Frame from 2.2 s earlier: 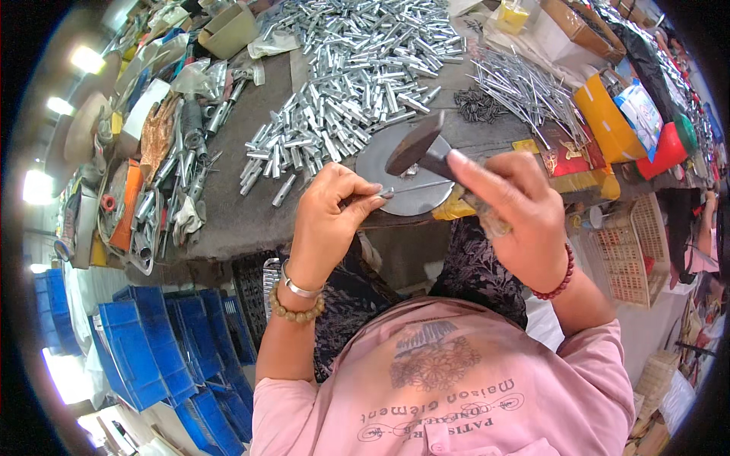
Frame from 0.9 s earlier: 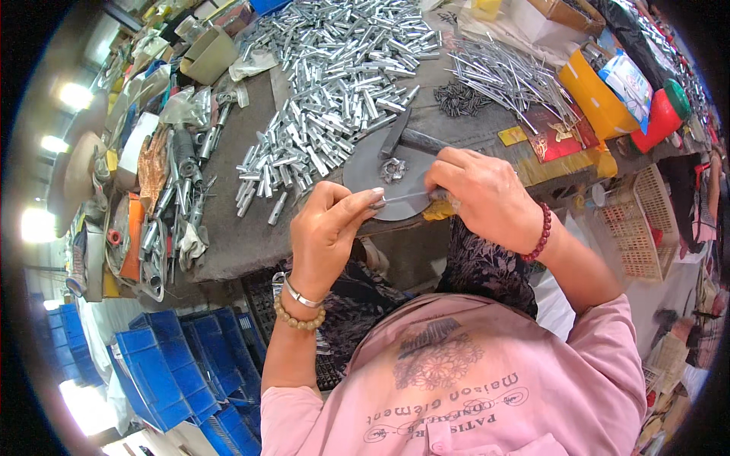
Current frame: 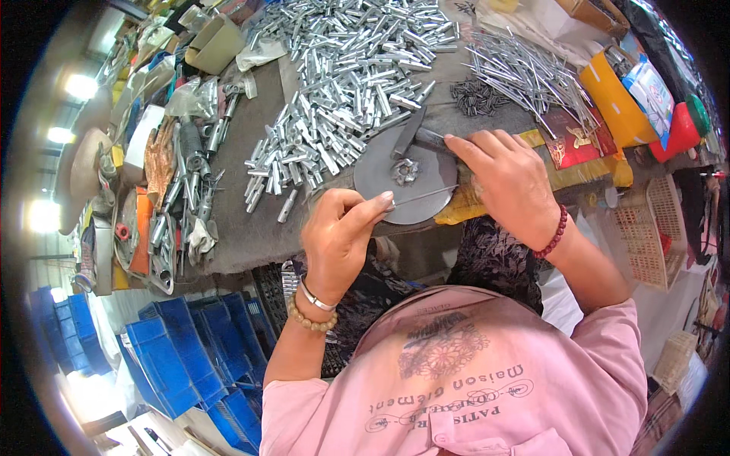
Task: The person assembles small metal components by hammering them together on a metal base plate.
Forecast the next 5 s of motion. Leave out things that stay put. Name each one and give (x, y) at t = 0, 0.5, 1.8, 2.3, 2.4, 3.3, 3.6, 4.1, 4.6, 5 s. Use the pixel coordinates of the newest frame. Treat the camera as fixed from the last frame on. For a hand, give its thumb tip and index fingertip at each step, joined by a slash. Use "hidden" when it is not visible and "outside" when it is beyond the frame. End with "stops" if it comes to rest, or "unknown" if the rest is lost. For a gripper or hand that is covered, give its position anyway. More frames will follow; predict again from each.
dark-handled hammer: (436, 139) (426, 178) (441, 154) stops
silver socket with cross rod: (397, 203) (392, 201) (393, 224) (293, 265) (288, 301) (297, 302) hidden hidden hidden hidden
silver tubular socket: (287, 205) (287, 205) (287, 205) (287, 205) (287, 205) (287, 205) (287, 205) (287, 205) (283, 190) (368, 209)
left hand: (375, 215)/(386, 194) (381, 212)/(375, 200) (384, 234)/(357, 199) (296, 271)/(274, 259) (296, 299)/(281, 298) (293, 300)/(284, 296) (293, 295)/(290, 286) (242, 263)/(239, 261) (286, 204)/(276, 185) (357, 207)/(357, 190)
right hand: (474, 172)/(453, 146) (481, 200)/(433, 170) (433, 278)/(419, 258) (465, 215)/(440, 183) (465, 205)/(441, 176) (469, 207)/(444, 182) (468, 208)/(443, 184) (456, 224)/(432, 199) (517, 146)/(514, 126) (516, 103)/(510, 88)

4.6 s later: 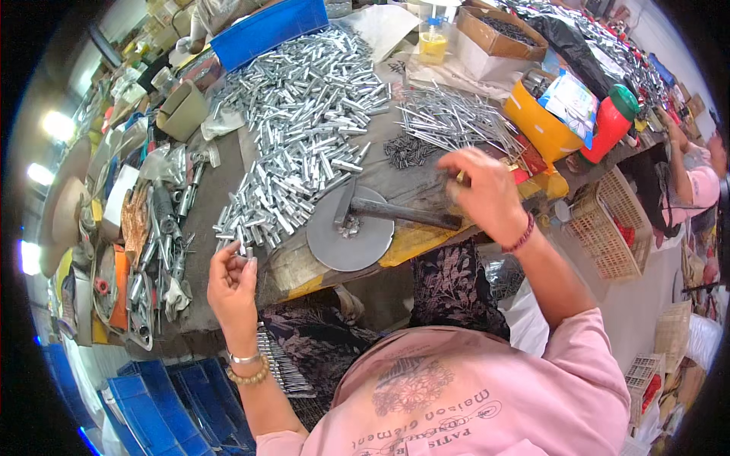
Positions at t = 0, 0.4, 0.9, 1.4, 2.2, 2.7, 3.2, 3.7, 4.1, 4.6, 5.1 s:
silver tubular socket: (248, 251) (321, 260) (341, 252) stops
thin metal rod: hidden hidden (377, 239) (362, 245) (355, 248) (372, 241) (373, 240) (361, 245) (364, 243) (369, 240) (374, 236)
left hand: (251, 264)/(241, 247) (312, 260)/(311, 246) (338, 262)/(332, 252) stops
right hand: (448, 186)/(442, 169) (446, 148)/(438, 136) (389, 243)/(379, 235) (392, 248)/(382, 244) (379, 253)/(369, 246) (428, 171)/(419, 158) (417, 169)/(414, 157) (376, 234)/(365, 222) (367, 249)/(354, 239) (362, 249)/(348, 244) (416, 221)/(386, 189)

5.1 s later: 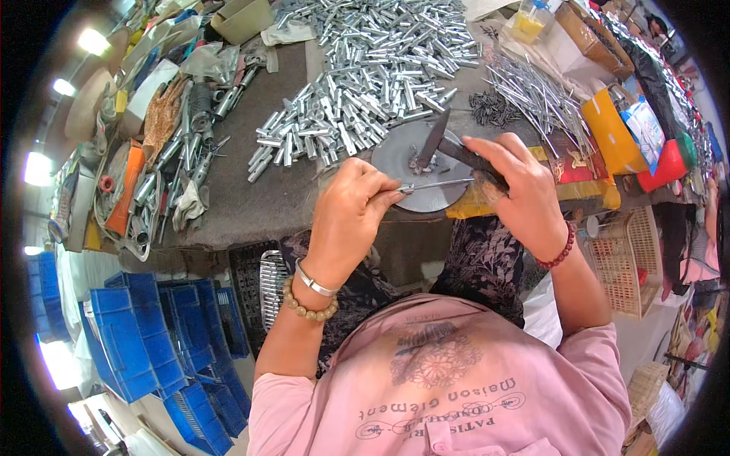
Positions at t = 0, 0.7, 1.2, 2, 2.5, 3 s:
dark-handled hammer: (462, 155) (488, 134) stops
silver tubular socket: (405, 189) (402, 192) (402, 187) hidden hidden (383, 188)
thin metal rod: (440, 184) (433, 186) hidden hidden hidden (416, 186)
left hand: (393, 197)/(393, 186) (389, 198)/(391, 186) (389, 197)/(389, 187) (386, 195)/(388, 183) (360, 185)/(355, 184) (375, 197)/(373, 191)
right hand: (488, 181)/(471, 137) (457, 164)/(449, 156) (420, 184)/(394, 156) (412, 198)/(402, 184) (393, 203)/(386, 177) (440, 154)/(443, 139)

